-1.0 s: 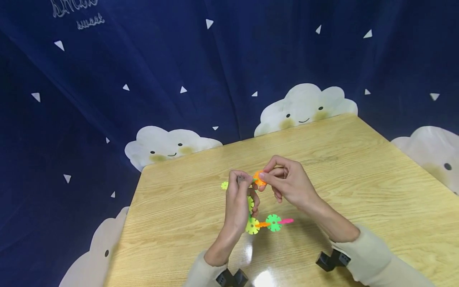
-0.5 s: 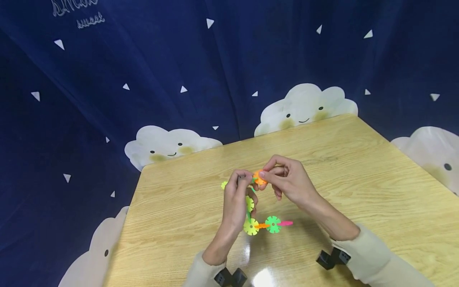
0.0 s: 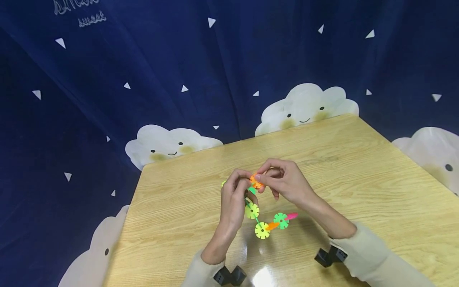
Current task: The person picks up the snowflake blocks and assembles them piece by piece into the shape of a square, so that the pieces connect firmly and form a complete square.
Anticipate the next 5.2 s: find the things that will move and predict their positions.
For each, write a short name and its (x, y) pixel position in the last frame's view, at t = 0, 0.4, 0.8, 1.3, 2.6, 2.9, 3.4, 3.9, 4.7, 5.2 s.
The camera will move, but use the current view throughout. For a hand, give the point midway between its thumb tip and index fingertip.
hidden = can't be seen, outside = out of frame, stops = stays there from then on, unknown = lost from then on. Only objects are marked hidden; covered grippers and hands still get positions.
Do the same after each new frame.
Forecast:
orange snowflake block: (257, 182) (254, 184) (250, 180) (247, 179) (249, 181) (250, 180) (249, 180) (250, 180) (252, 180) (254, 182)
green snowflake block: (252, 190) (252, 190) (252, 190) (252, 190) (252, 192) (253, 194) (258, 195) (259, 200) (266, 173) (267, 172)
left hand: (253, 179) (252, 180) (246, 178) (244, 178) (245, 179) (246, 179) (246, 179) (247, 178) stops
right hand: (258, 178) (255, 180) (261, 165) (262, 167) (253, 191) (254, 191) (257, 197) (260, 202) (266, 175) (267, 171)

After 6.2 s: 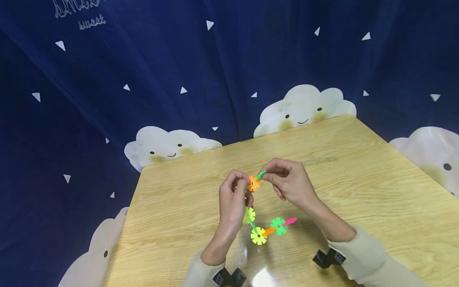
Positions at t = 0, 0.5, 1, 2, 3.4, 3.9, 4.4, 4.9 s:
orange snowflake block: (253, 183) (251, 182) (253, 180) (245, 188) (235, 186) (236, 185) stops
green snowflake block: (261, 175) (259, 174) (258, 172) (250, 173) (239, 173) (239, 172) stops
yellow snowflake block: hidden hidden hidden (251, 181) (251, 181) (251, 181) (256, 184) (263, 186)
left hand: (250, 182) (249, 179) (251, 177) (252, 172) (242, 173) (241, 174) (243, 174) (245, 174)
right hand: (262, 176) (259, 175) (260, 173) (255, 168) (256, 172) (251, 182) (256, 186) (262, 189)

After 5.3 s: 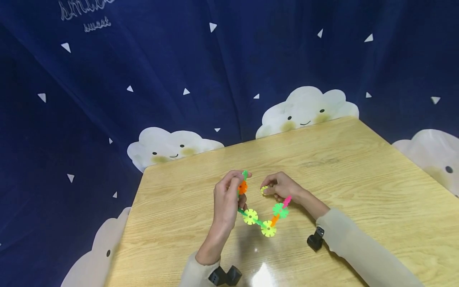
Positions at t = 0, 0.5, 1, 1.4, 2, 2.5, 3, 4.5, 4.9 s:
multicolored snowflake block assembly: (250, 217) (250, 216) (250, 216) (252, 217) (253, 217) (253, 218) (252, 219) (259, 223) (249, 214)
orange snowflake block: (242, 187) (243, 188) (243, 188) (245, 189) (245, 190) (246, 190) (246, 191) (247, 197) (233, 193)
yellow snowflake block: (265, 191) (258, 184) (259, 167) (255, 165) (255, 167) (255, 167) (254, 170) (242, 176) (231, 171)
left hand: (248, 176) (248, 176) (250, 176) (251, 177) (252, 179) (253, 179) (254, 179) (250, 180) (235, 172)
right hand: (265, 191) (259, 185) (260, 166) (258, 163) (258, 165) (259, 166) (258, 169) (248, 175) (252, 158)

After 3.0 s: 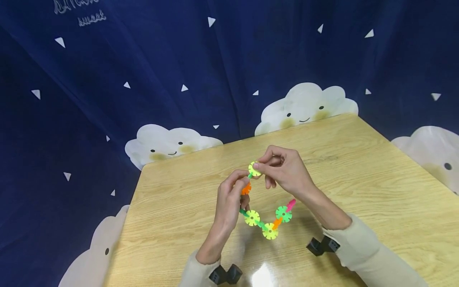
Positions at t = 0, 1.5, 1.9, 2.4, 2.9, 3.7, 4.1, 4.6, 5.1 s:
multicolored snowflake block assembly: (252, 218) (259, 222) (248, 212) (246, 207) (245, 204) (227, 194) (203, 193) (198, 199) (198, 201)
orange snowflake block: (246, 189) (247, 195) (232, 191) (228, 188) (226, 186) (204, 179) (178, 184) (173, 190) (174, 192)
green snowflake block: (250, 177) hidden hidden (227, 177) (225, 175) (200, 170) (173, 175) (169, 181) (170, 183)
yellow snowflake block: (255, 169) (242, 174) (231, 170) (227, 166) (224, 164) (198, 159) (171, 165) (166, 172) (167, 174)
white snowflake block: hidden hidden hidden (233, 199) (233, 199) (233, 198) (233, 198) (239, 199) (244, 200)
left hand: (254, 177) (249, 178) (235, 170) (230, 167) (227, 165) (202, 161) (174, 167) (169, 175) (170, 178)
right hand: (258, 167) (247, 173) (252, 156) (249, 165) (240, 181) (233, 197) (233, 199) (237, 201) (242, 202)

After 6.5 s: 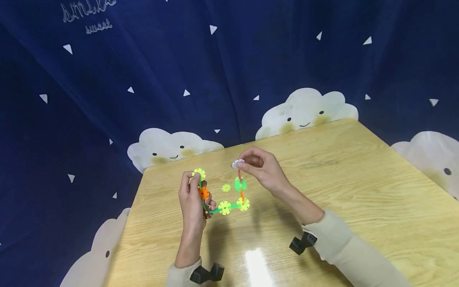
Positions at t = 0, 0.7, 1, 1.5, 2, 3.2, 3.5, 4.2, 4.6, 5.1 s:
multicolored snowflake block assembly: (224, 207) (241, 212) (243, 214) (243, 214) (246, 215) (211, 214) (205, 214) (196, 214) (196, 215) (200, 215)
orange snowflake block: (205, 193) (220, 195) (223, 195) (223, 197) (226, 200) (189, 204) (182, 206) (172, 208) (172, 208) (176, 208)
green snowflake block: (202, 183) (216, 186) (219, 187) (220, 187) (222, 191) (186, 197) (177, 199) (167, 201) (166, 201) (170, 200)
yellow snowflake block: (199, 175) (213, 176) (217, 176) (218, 177) (221, 179) (175, 188) (168, 188) (158, 190) (158, 190) (162, 189)
white snowflake block: (238, 163) (231, 170) (229, 174) (228, 176) (229, 179) (187, 181) (180, 183) (170, 186) (169, 186) (174, 185)
left hand: (202, 175) (218, 177) (222, 178) (222, 179) (223, 182) (186, 179) (179, 182) (169, 185) (169, 185) (174, 184)
right hand: (240, 164) (233, 170) (231, 174) (230, 179) (231, 181) (244, 163) (247, 168) (243, 184) (245, 188) (246, 196)

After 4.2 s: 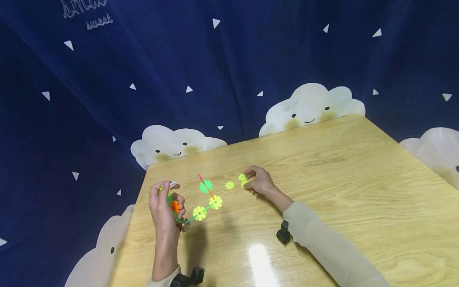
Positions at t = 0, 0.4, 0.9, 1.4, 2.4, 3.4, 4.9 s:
multicolored snowflake block assembly: (199, 213) (199, 213) (203, 214) (222, 209) (250, 211) (254, 210) (252, 214)
orange snowflake block: (176, 206) (175, 207) (179, 206) (198, 198) (227, 194) (233, 192) (232, 199)
green snowflake block: (170, 199) (170, 200) (173, 198) (193, 189) hidden hidden hidden
yellow snowflake block: (161, 188) (161, 188) (165, 188) (186, 177) (219, 172) (225, 171) (221, 178)
white snowflake block: (173, 184) (172, 184) (177, 184) (198, 175) (232, 169) (236, 169) hidden
yellow snowflake block: (245, 184) (248, 186) (248, 192) (247, 170) (242, 164) (245, 167) (242, 171)
left hand: (172, 183) (172, 183) (177, 182) (197, 173) (231, 166) (237, 165) (241, 170)
right hand: (246, 181) (249, 186) (249, 194) (251, 171) (246, 162) (250, 166) (244, 171)

